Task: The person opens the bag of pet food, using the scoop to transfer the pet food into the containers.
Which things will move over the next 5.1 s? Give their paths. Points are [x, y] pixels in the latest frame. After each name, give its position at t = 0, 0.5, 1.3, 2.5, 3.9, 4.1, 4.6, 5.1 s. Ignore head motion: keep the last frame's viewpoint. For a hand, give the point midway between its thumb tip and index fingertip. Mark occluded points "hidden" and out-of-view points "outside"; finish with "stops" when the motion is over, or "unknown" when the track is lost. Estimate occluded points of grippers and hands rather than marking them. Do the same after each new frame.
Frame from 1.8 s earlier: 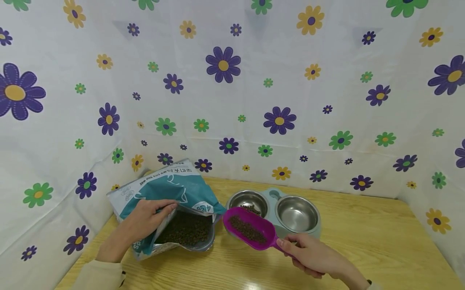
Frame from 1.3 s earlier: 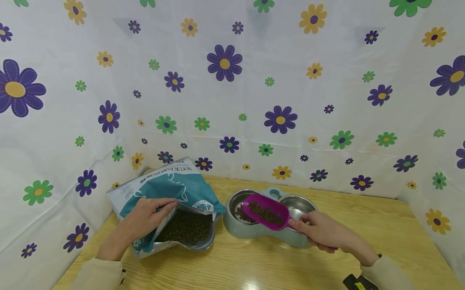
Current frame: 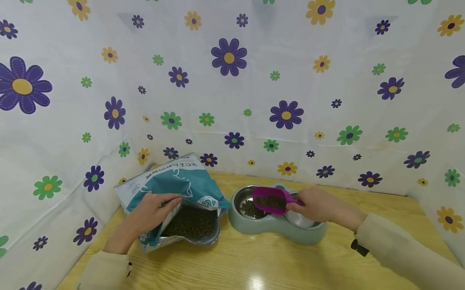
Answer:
purple plastic scoop: [277, 201] [273, 202] [273, 196] [240, 246] [211, 239] [209, 235] [207, 234] [210, 238]
right hand: [283, 206] [278, 208] [277, 208] [252, 242] [222, 238] [221, 239] [219, 243] [223, 249]

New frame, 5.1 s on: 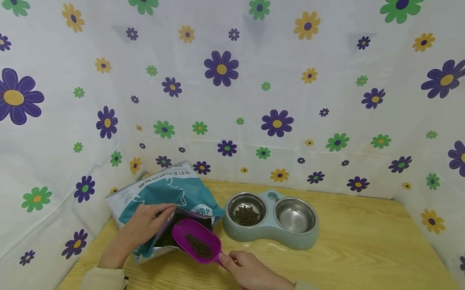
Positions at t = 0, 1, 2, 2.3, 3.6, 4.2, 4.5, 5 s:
purple plastic scoop: [204, 246] [226, 240] [264, 214] [265, 211] [262, 207] [264, 206] [268, 205] [268, 208]
right hand: [217, 256] [241, 253] [273, 226] [275, 219] [263, 221] [265, 219] [271, 217] [278, 222]

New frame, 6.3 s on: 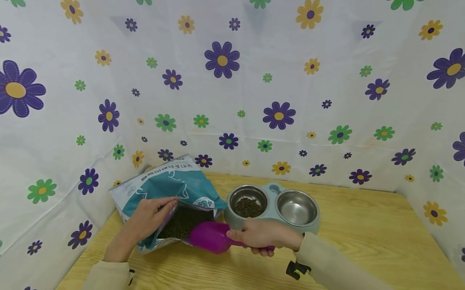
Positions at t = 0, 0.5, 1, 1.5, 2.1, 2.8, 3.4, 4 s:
purple plastic scoop: [219, 238] [211, 235] [206, 233] [207, 233] [216, 235] [256, 228] [273, 210] [272, 200]
right hand: [231, 234] [222, 232] [218, 238] [221, 243] [233, 246] [271, 241] [285, 220] [280, 207]

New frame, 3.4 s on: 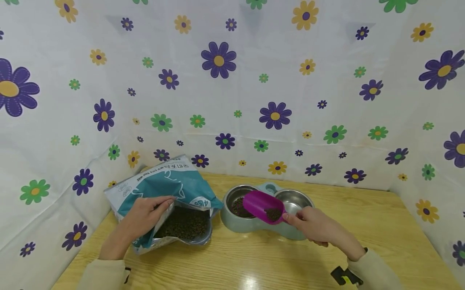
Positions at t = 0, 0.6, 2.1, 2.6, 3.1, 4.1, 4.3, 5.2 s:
purple plastic scoop: [270, 209] [268, 200] [262, 196] [263, 195] [265, 198] [226, 233] [221, 235] [204, 230]
right hand: [281, 219] [276, 206] [263, 208] [266, 208] [269, 211] [243, 238] [236, 240] [217, 235]

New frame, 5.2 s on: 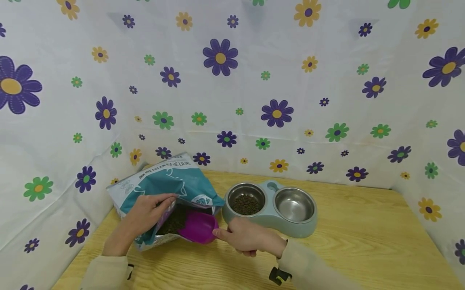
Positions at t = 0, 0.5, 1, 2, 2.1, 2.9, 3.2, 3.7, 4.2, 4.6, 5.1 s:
purple plastic scoop: [206, 228] [206, 230] [210, 234] [221, 229] [226, 229] [268, 213] [272, 206] [273, 199] [267, 195] [264, 194] [260, 195]
right hand: [218, 233] [221, 239] [224, 245] [240, 242] [245, 241] [283, 223] [285, 216] [284, 207] [275, 203] [269, 203] [265, 205]

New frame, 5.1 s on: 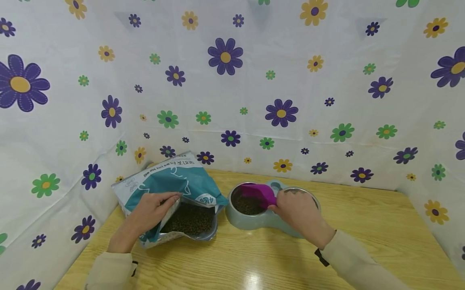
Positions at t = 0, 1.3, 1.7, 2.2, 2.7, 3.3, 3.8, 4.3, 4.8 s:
purple plastic scoop: [264, 195] [256, 215] [241, 229] [224, 232] [210, 229] [206, 227] [209, 230] [210, 234] [222, 230]
right hand: [269, 205] [274, 224] [261, 234] [239, 235] [223, 230] [220, 234] [225, 242] [228, 245] [244, 240]

